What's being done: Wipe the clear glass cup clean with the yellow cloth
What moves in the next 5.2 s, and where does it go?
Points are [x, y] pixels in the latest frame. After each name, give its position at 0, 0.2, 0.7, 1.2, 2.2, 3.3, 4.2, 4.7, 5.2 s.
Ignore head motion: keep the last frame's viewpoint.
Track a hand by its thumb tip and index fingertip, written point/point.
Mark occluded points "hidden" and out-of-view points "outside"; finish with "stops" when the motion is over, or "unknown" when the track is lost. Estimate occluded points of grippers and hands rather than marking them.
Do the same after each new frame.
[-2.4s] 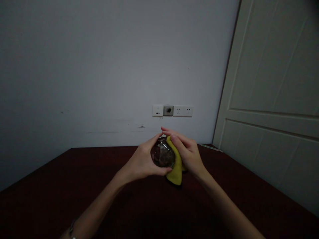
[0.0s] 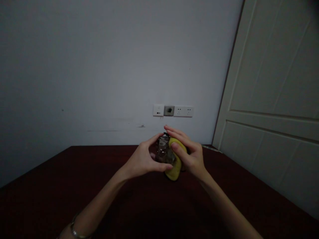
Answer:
clear faceted glass cup: [164, 149] [163, 149] [159, 148] [157, 146] [156, 150] [160, 146] stops
yellow cloth with black trim: [177, 161] [177, 160] [175, 158] [173, 158] [171, 155] [171, 160] [174, 163] [177, 149] [172, 153]
left hand: [173, 167]/[166, 133] [171, 166]/[163, 132] [171, 163]/[164, 132] [170, 161]/[164, 134] [169, 163]/[165, 137] [168, 148]/[169, 142] [169, 166]/[160, 133] [170, 163]/[161, 135] [170, 161]/[163, 137]
right hand: [172, 145]/[166, 133] [172, 140]/[167, 130] [169, 151]/[163, 137] [168, 151]/[161, 140] [164, 154]/[155, 144] [159, 167]/[162, 134] [162, 148]/[160, 143] [176, 133]/[177, 131] [169, 147]/[164, 137]

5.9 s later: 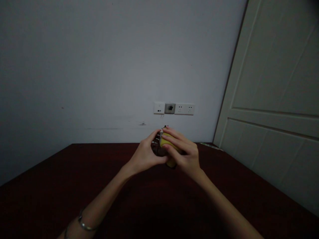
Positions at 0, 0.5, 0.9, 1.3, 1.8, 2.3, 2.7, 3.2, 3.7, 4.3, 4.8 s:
clear faceted glass cup: [158, 143] [157, 147] [163, 146] [163, 146] [165, 145] [164, 143] [164, 143] [164, 143] [160, 142] [161, 141] [159, 144]
yellow cloth with black trim: [169, 146] [164, 144] [173, 152] [173, 151] [177, 149] [176, 150] [176, 150] [177, 151] [173, 147] [171, 146] [169, 148]
left hand: [171, 158]/[165, 130] [168, 159]/[167, 134] [172, 160]/[168, 135] [171, 159]/[166, 137] [175, 161]/[168, 133] [173, 156]/[168, 133] [172, 157]/[168, 133] [173, 155]/[170, 136] [166, 140]/[167, 139] [164, 149]/[160, 136] [167, 154]/[162, 138]
right hand: [166, 146]/[162, 136] [162, 148]/[157, 138] [165, 142]/[162, 134] [165, 142]/[162, 134] [172, 136]/[169, 129] [172, 139]/[170, 131] [172, 137]/[170, 131] [173, 138]/[171, 130] [165, 155]/[167, 127] [162, 146]/[166, 128] [171, 135]/[163, 128]

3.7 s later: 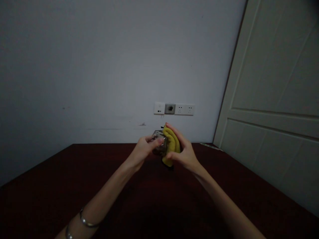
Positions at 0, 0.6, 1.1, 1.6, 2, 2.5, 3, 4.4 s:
left hand: [166, 139]/[166, 139] [163, 148]/[159, 136] [166, 153]/[161, 138] [166, 161]/[161, 133] [166, 161]/[160, 132] [166, 156]/[161, 135] [169, 152]/[162, 134] [165, 142]/[165, 140]
right hand: [164, 154]/[167, 126] [162, 146]/[166, 128] [170, 134]/[162, 128] [167, 135]/[162, 132] [164, 140]/[160, 134] [162, 144]/[159, 135] [165, 141]/[164, 134] [161, 153]/[165, 127]

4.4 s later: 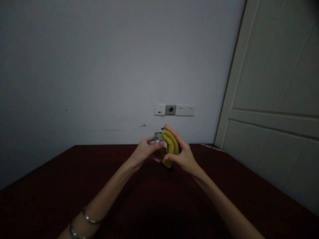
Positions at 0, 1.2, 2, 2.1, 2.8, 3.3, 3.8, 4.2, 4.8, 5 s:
left hand: [166, 143]/[166, 141] [170, 160]/[163, 132] [168, 159]/[164, 133] [168, 159]/[164, 133] [171, 155]/[163, 131] [170, 152]/[166, 135] [170, 153]/[162, 132] [168, 155]/[161, 131] [168, 159]/[164, 134] [165, 159]/[165, 135]
right hand: [162, 154]/[165, 128] [167, 145]/[164, 136] [168, 137]/[165, 132] [167, 139]/[164, 133] [168, 140]/[166, 132] [168, 143]/[166, 135] [168, 142]/[166, 134] [167, 142]/[164, 134] [167, 139]/[165, 133] [164, 147]/[161, 138]

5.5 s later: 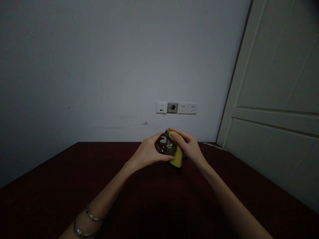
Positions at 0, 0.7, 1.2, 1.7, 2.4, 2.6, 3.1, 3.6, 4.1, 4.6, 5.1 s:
clear faceted glass cup: [165, 145] [166, 145] [165, 147] [157, 138] [158, 141] [162, 147] [160, 149] [160, 146] [155, 141] [155, 138] [155, 141]
yellow cloth with black trim: [178, 150] [174, 148] [171, 141] [163, 143] [177, 146] [176, 141] [161, 146] [166, 142] [165, 143] [159, 146] [161, 145]
left hand: [173, 159]/[168, 135] [174, 147]/[170, 141] [162, 135]/[169, 146] [154, 129]/[164, 140] [147, 129]/[167, 144] [155, 136]/[169, 146] [156, 134]/[170, 147] [154, 134]/[165, 150] [146, 132]/[163, 145] [145, 131]/[162, 138] [147, 132]/[162, 142]
right hand: [171, 135]/[167, 131] [174, 136]/[171, 131] [169, 144]/[167, 129] [164, 154]/[159, 137] [176, 141]/[171, 129] [175, 144]/[170, 130] [166, 155]/[157, 144] [170, 149]/[162, 136] [169, 149]/[163, 139] [162, 152]/[158, 144] [164, 152]/[157, 141]

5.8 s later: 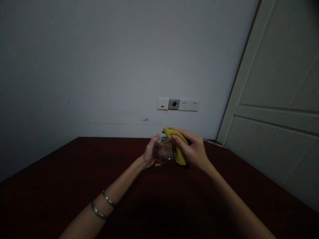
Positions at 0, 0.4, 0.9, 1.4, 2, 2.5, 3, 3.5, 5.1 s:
clear faceted glass cup: [164, 149] [161, 143] [157, 138] [156, 137] [162, 139] [168, 146] [164, 140] [158, 135] [154, 134]
yellow cloth with black trim: [179, 145] [179, 145] [177, 144] [168, 138] [168, 138] [182, 146] [181, 146] [176, 148] [169, 151]
left hand: [158, 134]/[168, 151] [152, 131]/[169, 146] [151, 132]/[167, 140] [149, 131]/[162, 138] [161, 129]/[169, 143] [162, 136]/[167, 146] [152, 129]/[172, 139] [147, 126]/[165, 132] [140, 127]/[157, 130]
right hand: [172, 137]/[168, 129] [174, 134]/[170, 129] [172, 139]/[169, 131] [170, 147]/[165, 136] [170, 146]/[163, 136] [174, 138]/[171, 132] [177, 133]/[175, 131] [173, 132]/[174, 133] [169, 133]/[170, 137]

